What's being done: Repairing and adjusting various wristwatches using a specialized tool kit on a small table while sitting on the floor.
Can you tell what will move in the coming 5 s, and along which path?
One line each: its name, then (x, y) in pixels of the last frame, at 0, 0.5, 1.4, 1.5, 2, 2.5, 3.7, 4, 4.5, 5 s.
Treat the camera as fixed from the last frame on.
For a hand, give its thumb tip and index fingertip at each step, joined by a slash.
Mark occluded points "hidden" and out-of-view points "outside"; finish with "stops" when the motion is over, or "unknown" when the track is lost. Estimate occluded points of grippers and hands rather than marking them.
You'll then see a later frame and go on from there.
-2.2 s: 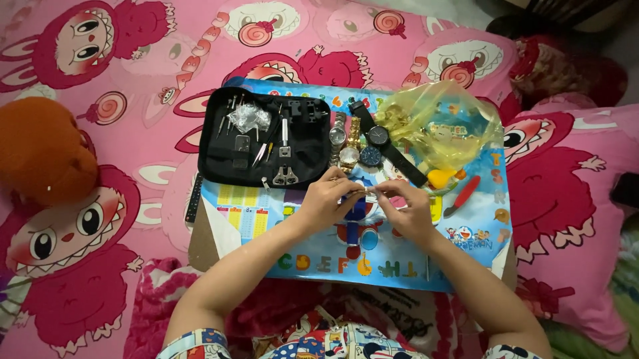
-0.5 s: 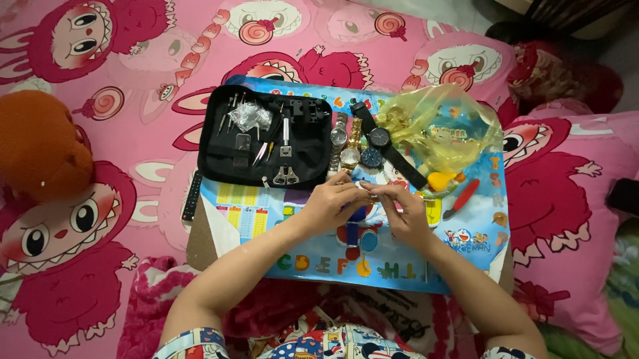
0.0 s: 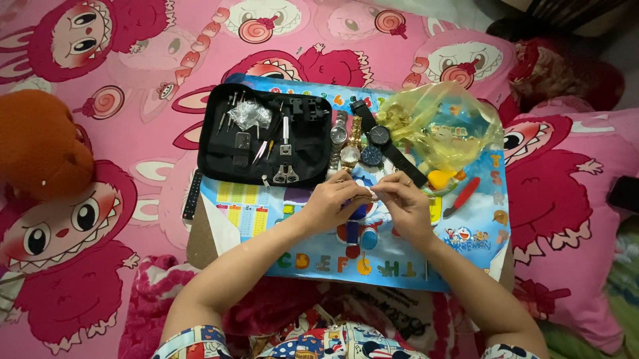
right hand: (378, 192)/(371, 190) (376, 193)/(370, 189) (378, 194)/(371, 192) (382, 194)/(376, 191) (377, 195)/(375, 193) (376, 194)/(374, 192) (385, 196)/(383, 196) (382, 196)/(381, 191) (378, 196)/(373, 191) (375, 196)/(369, 193)

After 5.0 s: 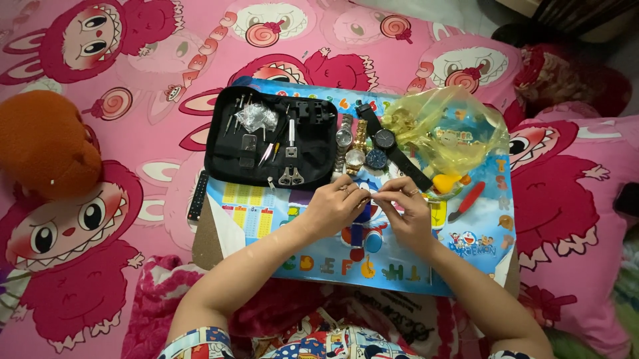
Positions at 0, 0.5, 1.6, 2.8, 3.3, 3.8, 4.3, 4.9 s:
metal link wristwatch: (366, 196) (366, 196) (365, 199) (354, 198) (352, 198) stops
left hand: (366, 195)/(367, 193) (366, 195)/(367, 193) (367, 196)/(368, 194) (368, 205)/(367, 202) (362, 205)/(363, 202) (356, 193)/(359, 189) stops
right hand: (376, 198)/(371, 195) (375, 197)/(371, 193) (374, 199)/(369, 196) (366, 204)/(365, 193) (364, 209)/(363, 199) (394, 191)/(391, 187) (416, 207)/(412, 198) (415, 248)/(433, 240)

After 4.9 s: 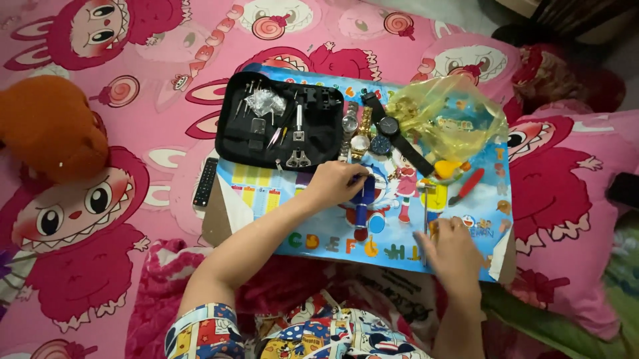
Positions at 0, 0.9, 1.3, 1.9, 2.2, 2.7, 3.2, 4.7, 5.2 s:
metal link wristwatch: (359, 177) (363, 173) (363, 174) (363, 173) (364, 173) (364, 171) (364, 172) (351, 149) (352, 150)
small watchmaker's hammer: (425, 216) (420, 220) (388, 209) (376, 204) (375, 203) (382, 200) (387, 198) (441, 244) (441, 244)
left hand: (362, 177)/(367, 172) (363, 175)/(368, 171) (364, 176)/(367, 171) (363, 174)/(365, 171) (364, 173)/(365, 172) (364, 174)/(365, 172) (364, 173)/(365, 173) (356, 147)/(354, 150) (354, 148)/(356, 148)
right hand: (420, 230)/(437, 223) (420, 234)/(427, 226) (400, 219)/(395, 210) (395, 217)/(389, 210) (393, 214)/(387, 211) (397, 213)/(391, 210) (398, 212)/(394, 210) (410, 174)/(409, 175) (401, 176)/(396, 170)

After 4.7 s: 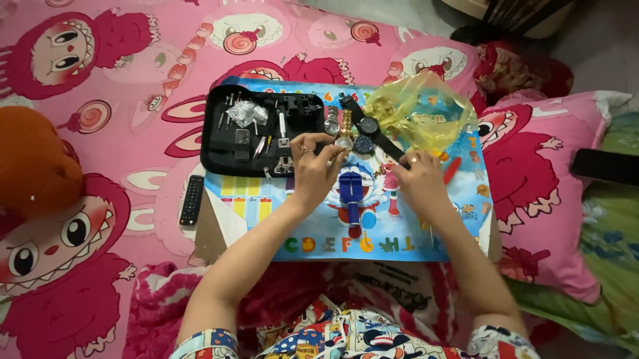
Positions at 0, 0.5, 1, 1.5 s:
metal link wristwatch: (337, 152) (339, 153) (339, 160) (353, 171)
thin metal pin punch: hidden hidden (376, 155) (366, 169)
left hand: (342, 149)/(341, 152) (340, 151)/(342, 150) (347, 159)/(349, 159) (360, 173)/(361, 170)
right hand: (394, 171)/(394, 172) (386, 175)/(381, 169) (382, 162)/(377, 156) (369, 174)/(362, 161)

